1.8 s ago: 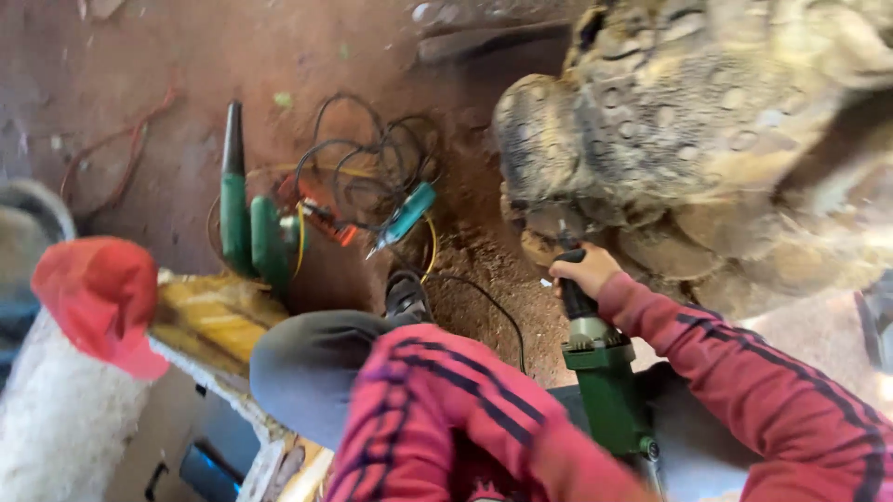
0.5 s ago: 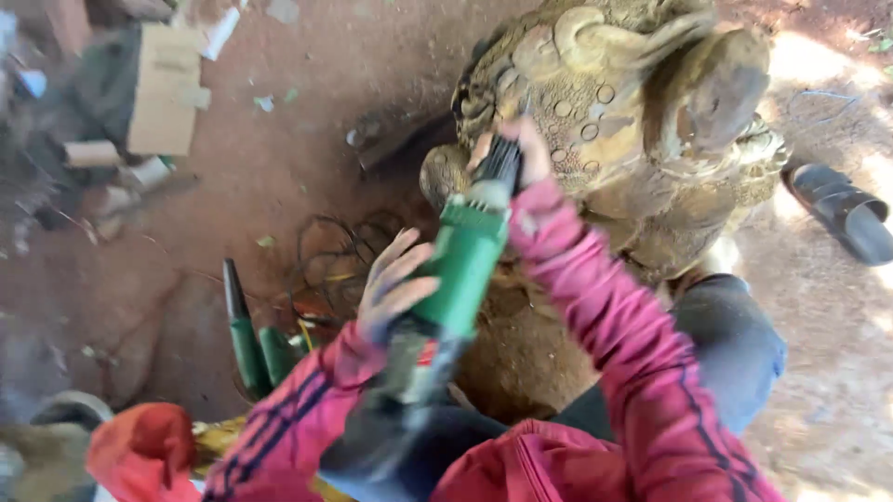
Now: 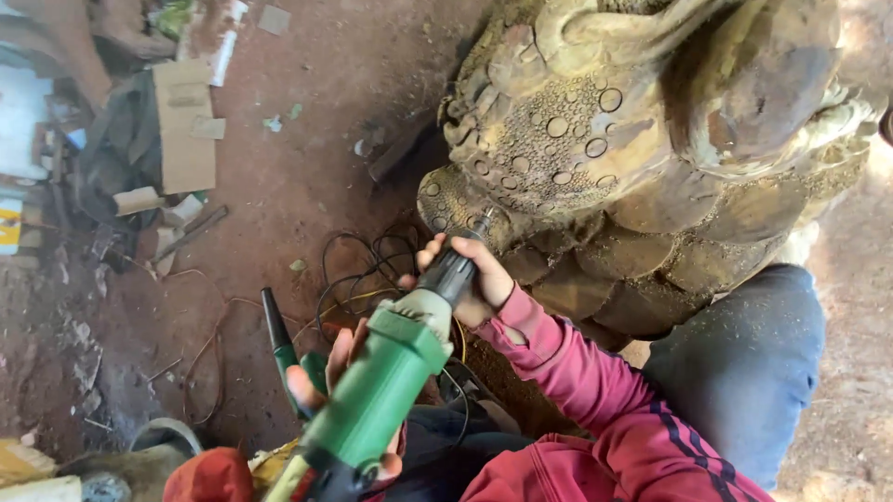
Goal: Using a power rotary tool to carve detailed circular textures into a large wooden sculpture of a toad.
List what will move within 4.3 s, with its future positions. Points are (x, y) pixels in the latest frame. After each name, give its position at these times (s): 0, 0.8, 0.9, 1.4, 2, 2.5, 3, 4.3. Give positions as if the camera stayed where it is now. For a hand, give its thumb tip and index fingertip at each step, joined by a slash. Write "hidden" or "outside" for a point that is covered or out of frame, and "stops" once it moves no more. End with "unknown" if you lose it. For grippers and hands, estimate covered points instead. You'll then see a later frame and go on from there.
green rotary die grinder: (400, 351) (422, 356) stops
left hand: (430, 426)/(325, 369) (431, 446)/(375, 395) (437, 444)/(383, 401) stops
right hand: (453, 239)/(439, 236) (471, 263)/(435, 267) (472, 266)/(435, 270) (472, 264)/(438, 269) (470, 263)/(439, 268) (466, 265)/(434, 270) (467, 260)/(436, 267) (465, 258)/(434, 266)

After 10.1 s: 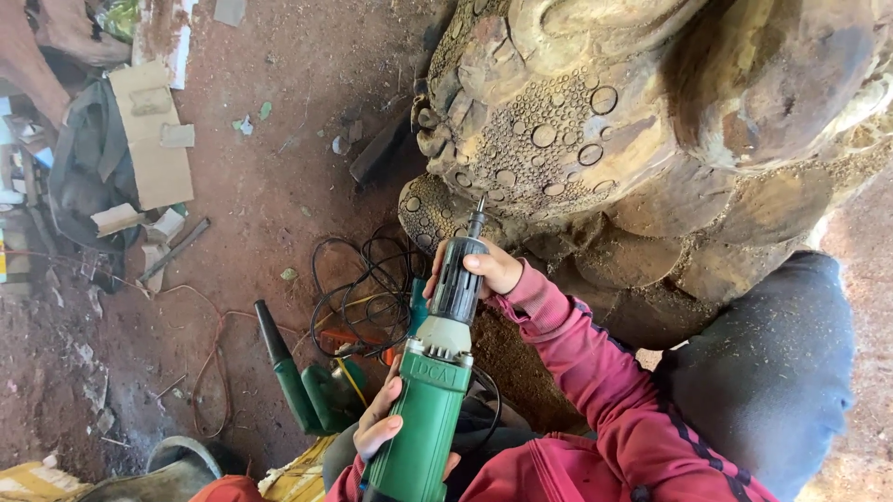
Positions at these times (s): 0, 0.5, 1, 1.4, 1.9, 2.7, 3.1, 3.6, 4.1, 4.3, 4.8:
left hand: (456, 450)/(397, 421) (455, 450)/(398, 417) (452, 453)/(395, 423) (451, 447)/(395, 416) (452, 446)/(395, 416) (451, 448)/(389, 412) stops

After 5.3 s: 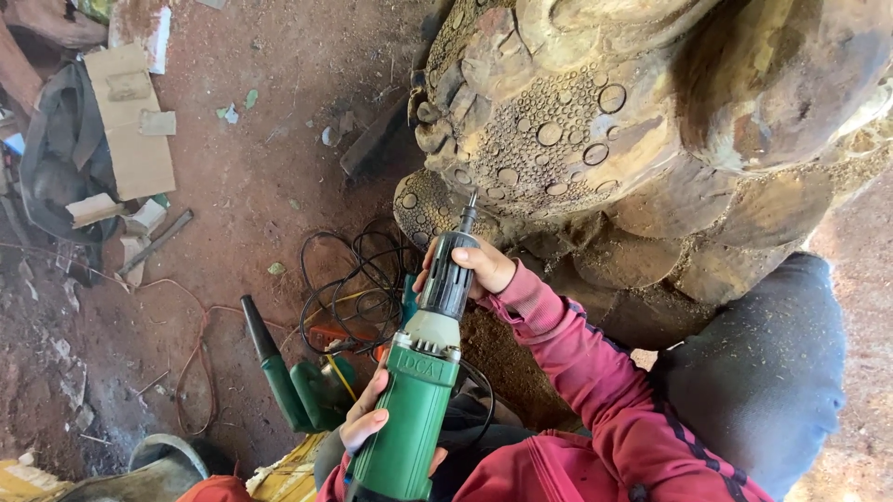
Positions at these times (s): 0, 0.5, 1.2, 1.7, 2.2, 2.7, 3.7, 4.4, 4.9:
left hand: (444, 449)/(383, 413) (447, 455)/(388, 423) (450, 453)/(390, 419) (451, 456)/(393, 426) (452, 453)/(395, 422) (451, 456)/(394, 427) (459, 451)/(406, 416) (426, 452)/(369, 406) (399, 422)/(389, 403)

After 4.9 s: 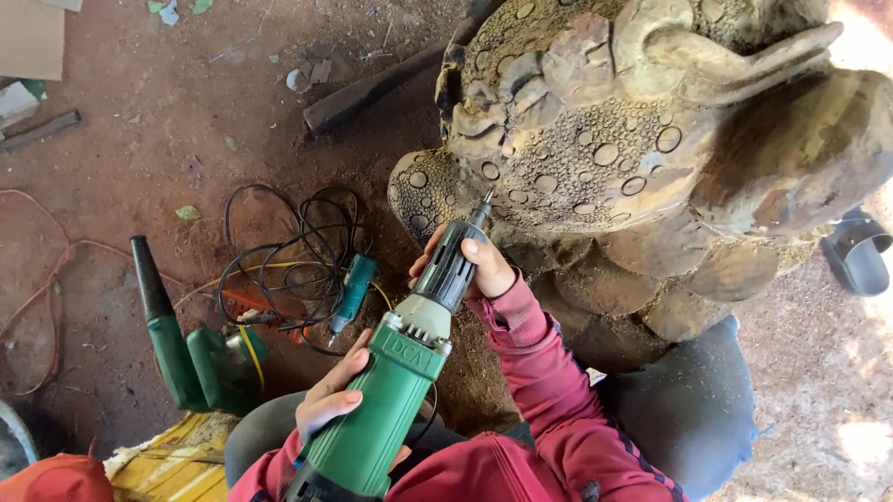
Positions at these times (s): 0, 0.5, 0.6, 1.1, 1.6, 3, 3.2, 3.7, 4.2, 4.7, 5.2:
left hand: (367, 415)/(363, 394) (381, 422)/(362, 394) (396, 439)/(361, 396) (382, 425)/(363, 393) (407, 450)/(360, 400) (401, 441)/(368, 403) (410, 450)/(366, 404) (413, 449)/(370, 403) (388, 426)/(373, 407) (391, 427)/(373, 405) (414, 455)/(378, 411)

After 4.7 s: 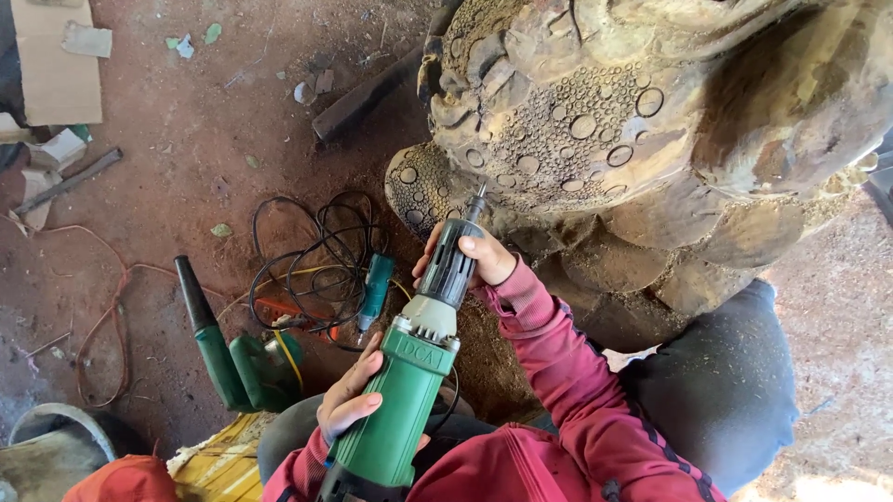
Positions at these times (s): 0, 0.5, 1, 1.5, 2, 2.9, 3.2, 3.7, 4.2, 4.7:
left hand: (402, 417)/(381, 397) (426, 443)/(384, 402) (404, 420)/(385, 400) (435, 449)/(389, 406) (434, 444)/(391, 402) stops

